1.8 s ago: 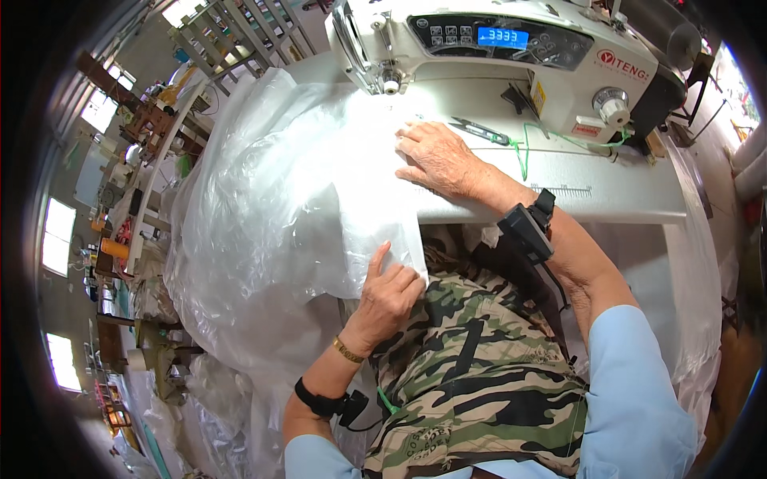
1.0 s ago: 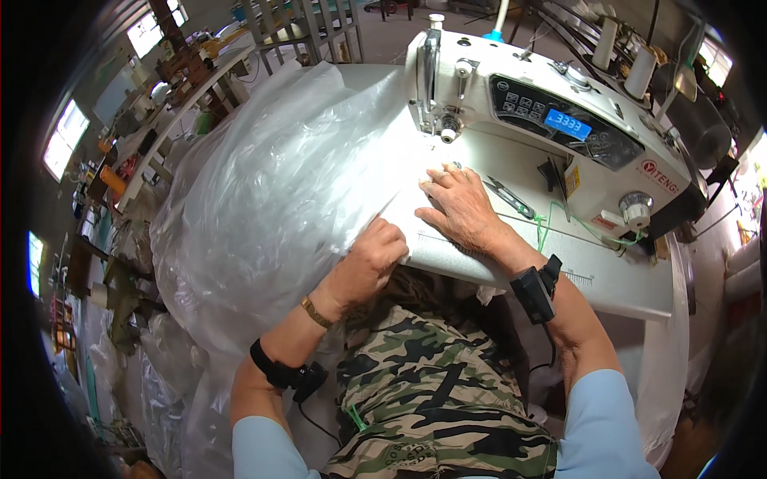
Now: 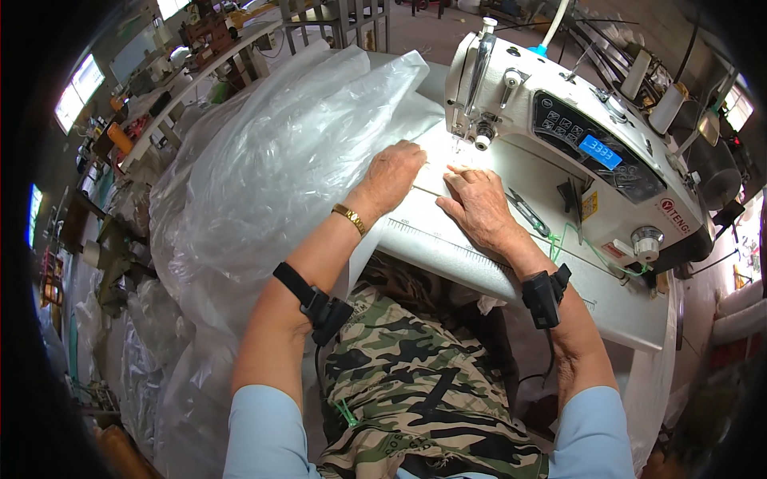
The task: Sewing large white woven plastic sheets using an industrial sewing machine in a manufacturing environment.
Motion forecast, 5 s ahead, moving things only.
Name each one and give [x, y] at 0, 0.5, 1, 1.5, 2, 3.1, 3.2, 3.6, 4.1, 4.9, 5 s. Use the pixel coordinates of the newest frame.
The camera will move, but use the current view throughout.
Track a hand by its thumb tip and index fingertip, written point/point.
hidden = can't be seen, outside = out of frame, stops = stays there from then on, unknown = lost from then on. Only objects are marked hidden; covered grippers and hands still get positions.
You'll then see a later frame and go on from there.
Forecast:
translucent plastic bag with woven panel: [276, 186] [261, 197] [255, 201] [251, 199] [244, 205] [290, 261] [280, 266] [248, 280] [247, 298] [362, 272] [359, 290]
black thread snips with green cord: [529, 212] [523, 205] [472, 197] [431, 159] hidden hidden hidden hidden hidden hidden hidden
left hand: [417, 164]/[417, 162] [385, 138]/[387, 141] [358, 158]/[362, 160] [365, 156]/[364, 160] [395, 142]/[399, 140] [196, 338]/[196, 339] [162, 332]/[162, 334] [151, 352]/[147, 339] [111, 407]/[117, 406] [264, 367]/[253, 360] [248, 350]/[238, 343]
right hand: [440, 201]/[449, 176] [515, 215]/[535, 197] [479, 201]/[487, 198] [431, 172]/[441, 167] [475, 229]/[498, 185] [496, 193]/[481, 185] [488, 193]/[475, 188] [471, 191]/[458, 182] [475, 195]/[461, 186] [599, 239]/[570, 214] [599, 258]/[570, 228]

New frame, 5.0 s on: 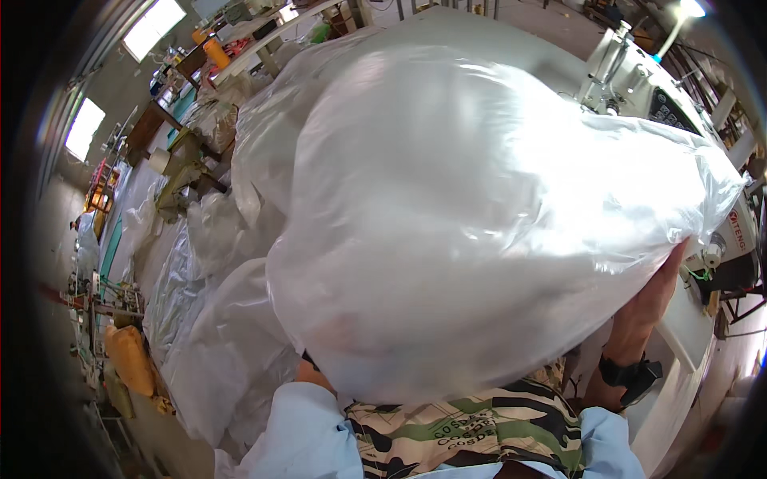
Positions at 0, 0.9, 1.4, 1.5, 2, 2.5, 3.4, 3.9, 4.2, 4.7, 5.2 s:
translucent plastic bag with woven panel: [467, 222] [445, 162] [506, 200] [499, 197] [517, 233] [453, 175] [470, 186] [476, 190] [480, 195] [461, 185] [686, 321]
white woven plastic sheet: [685, 403] [685, 403] [685, 403] [685, 403] [685, 403] [685, 403] [686, 434] [682, 426] [702, 366] [624, 379] [663, 391]
left hand: [315, 269]/[306, 261] [253, 52]/[255, 50] [526, 134]/[507, 130] [523, 136]/[510, 120] [507, 131]/[504, 116] [489, 117]/[493, 104] [501, 126]/[500, 110] [509, 135]/[504, 113] [516, 139]/[507, 117] [562, 161]/[551, 135] [650, 380]/[665, 338]
right hand: [681, 240]/[662, 211] [610, 226]/[597, 215] [569, 212]/[557, 212] [519, 235]/[519, 225] [576, 303]/[566, 303] [614, 404]/[634, 409] [651, 418]/[644, 417] unknown

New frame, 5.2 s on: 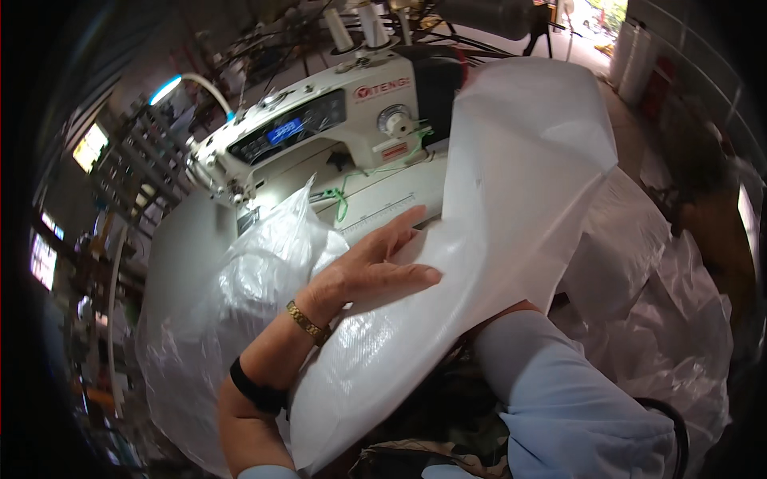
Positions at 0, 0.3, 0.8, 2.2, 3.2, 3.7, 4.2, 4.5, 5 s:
translucent plastic bag with woven panel: [234, 305] [234, 305] hidden [177, 359] [183, 383] [180, 427] [185, 439] [192, 442] [200, 447]
white woven plastic sheet: [491, 228] [501, 230] [291, 143] [272, 343] [257, 338] [229, 394] [229, 405] [234, 402] [245, 403]
left hand: [433, 264]/[429, 219] [331, 225]/[356, 204] [192, 128]/[202, 113] [219, 350]/[217, 331] [265, 272]/[257, 271] [238, 284]/[235, 289] [235, 278]/[237, 285] [239, 274]/[243, 283] [243, 270]/[245, 279]
right hand: [375, 201]/[365, 181] [367, 230]/[357, 206] [401, 236]/[374, 209] [331, 312]/[322, 303] [292, 209]/[304, 215] [254, 282]/[254, 267] [249, 287]/[225, 256] [253, 273]/[237, 254] [254, 265]/[245, 248]

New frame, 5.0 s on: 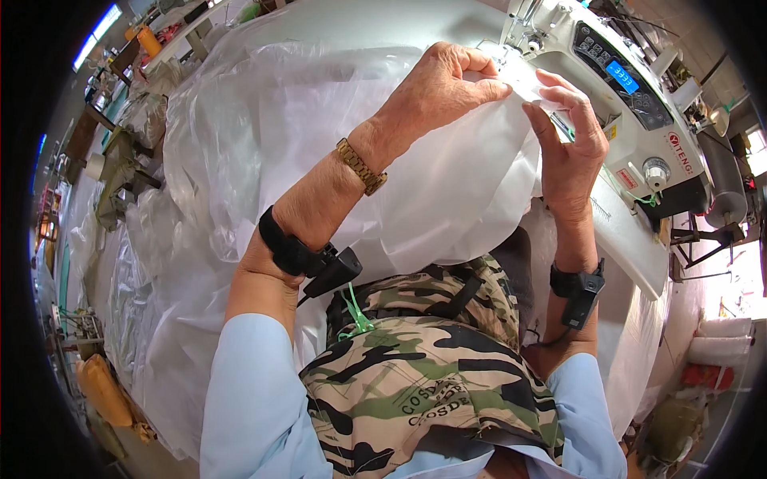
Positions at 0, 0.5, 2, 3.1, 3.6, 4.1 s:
translucent plastic bag with woven panel: [228, 162] [228, 165] [337, 59] [330, 64] [339, 75] [466, 143]
white woven plastic sheet: [401, 192] [402, 197] [440, 166] [418, 153] [408, 167] [431, 184]
left hand: [503, 93]/[487, 98] [513, 88]/[495, 92] [506, 25]/[484, 32] [501, 13]/[491, 20] [505, 10]/[493, 22] outside/[494, 17]
right hand: [522, 106]/[541, 90] [533, 93]/[543, 95] [474, 204]/[514, 171] [444, 226]/[442, 207] [425, 146]/[419, 147] [487, 172]/[463, 191]

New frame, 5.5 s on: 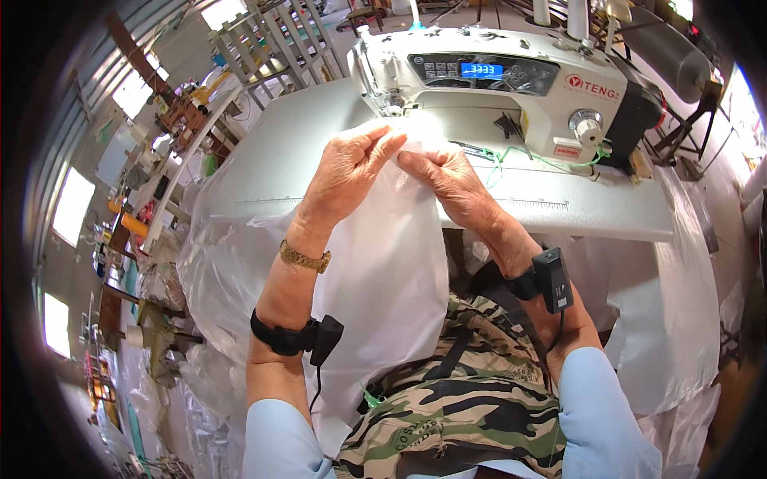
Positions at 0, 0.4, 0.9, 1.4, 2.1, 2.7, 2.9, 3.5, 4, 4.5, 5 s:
translucent plastic bag with woven panel: [228, 263] [213, 290] [217, 310] [221, 306] [230, 274] [231, 271] [232, 270] [243, 263] [234, 270] [235, 255] [245, 246]
white woven plastic sheet: [372, 275] [372, 285] [384, 290] [382, 291] [384, 269] [392, 269] [393, 269] [396, 266] [374, 279] [368, 267] [367, 263]
left hand: [399, 137]/[392, 145] [402, 136]/[392, 153] [406, 142]/[412, 149] [407, 139]/[413, 152] [401, 126]/[398, 133] [409, 134]/[407, 146] [410, 139]/[405, 149] [405, 146]/[398, 144] [412, 186]/[403, 155] [401, 177]/[396, 153] [398, 166]/[395, 157]
right hand: [401, 155]/[388, 170] [404, 155]/[399, 170] [410, 184]/[413, 144] [413, 195]/[412, 158] [404, 151]/[397, 168] [423, 166]/[423, 149] [420, 165]/[423, 154] [411, 159]/[408, 157] [406, 161]/[409, 155] [401, 159]/[403, 151] [404, 152]/[411, 152]

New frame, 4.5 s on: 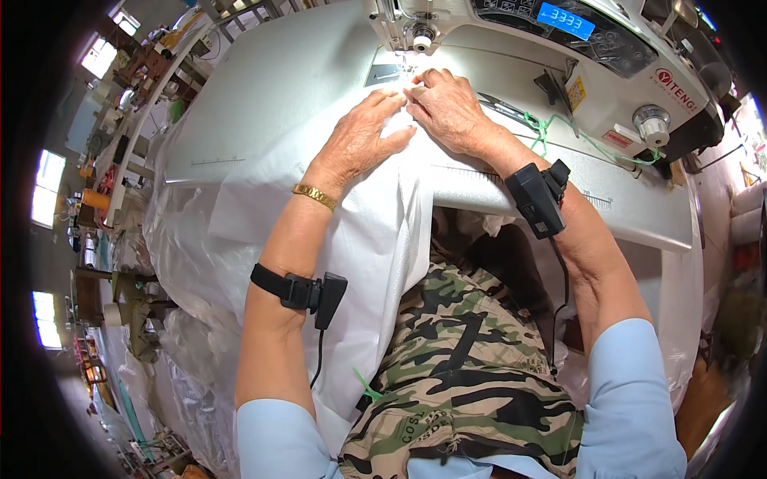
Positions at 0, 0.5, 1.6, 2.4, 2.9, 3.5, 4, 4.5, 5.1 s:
translucent plastic bag with woven panel: [192, 245] [204, 232] [208, 244] [198, 254] [184, 249] [192, 252] [193, 250] [209, 253] [224, 271]
white woven plastic sheet: [360, 245] [359, 241] [361, 247] [351, 255] [322, 251] [316, 258] [313, 256] [313, 262] [337, 297]
left hand: [409, 131]/[402, 99] [406, 116]/[400, 103] [390, 122]/[395, 108] [368, 125]/[354, 105] [308, 135]/[295, 107] [302, 128]/[292, 104] [298, 127]/[289, 106] [292, 144]/[283, 123] [374, 282]/[356, 252]
right hand: [409, 107]/[409, 95] [413, 98]/[420, 98] [416, 55]/[415, 57] [435, 96]/[429, 90] [386, 248]/[382, 244] [389, 253]/[389, 256] [373, 269]/[373, 265] [506, 281]/[512, 294] [359, 307]/[368, 293]

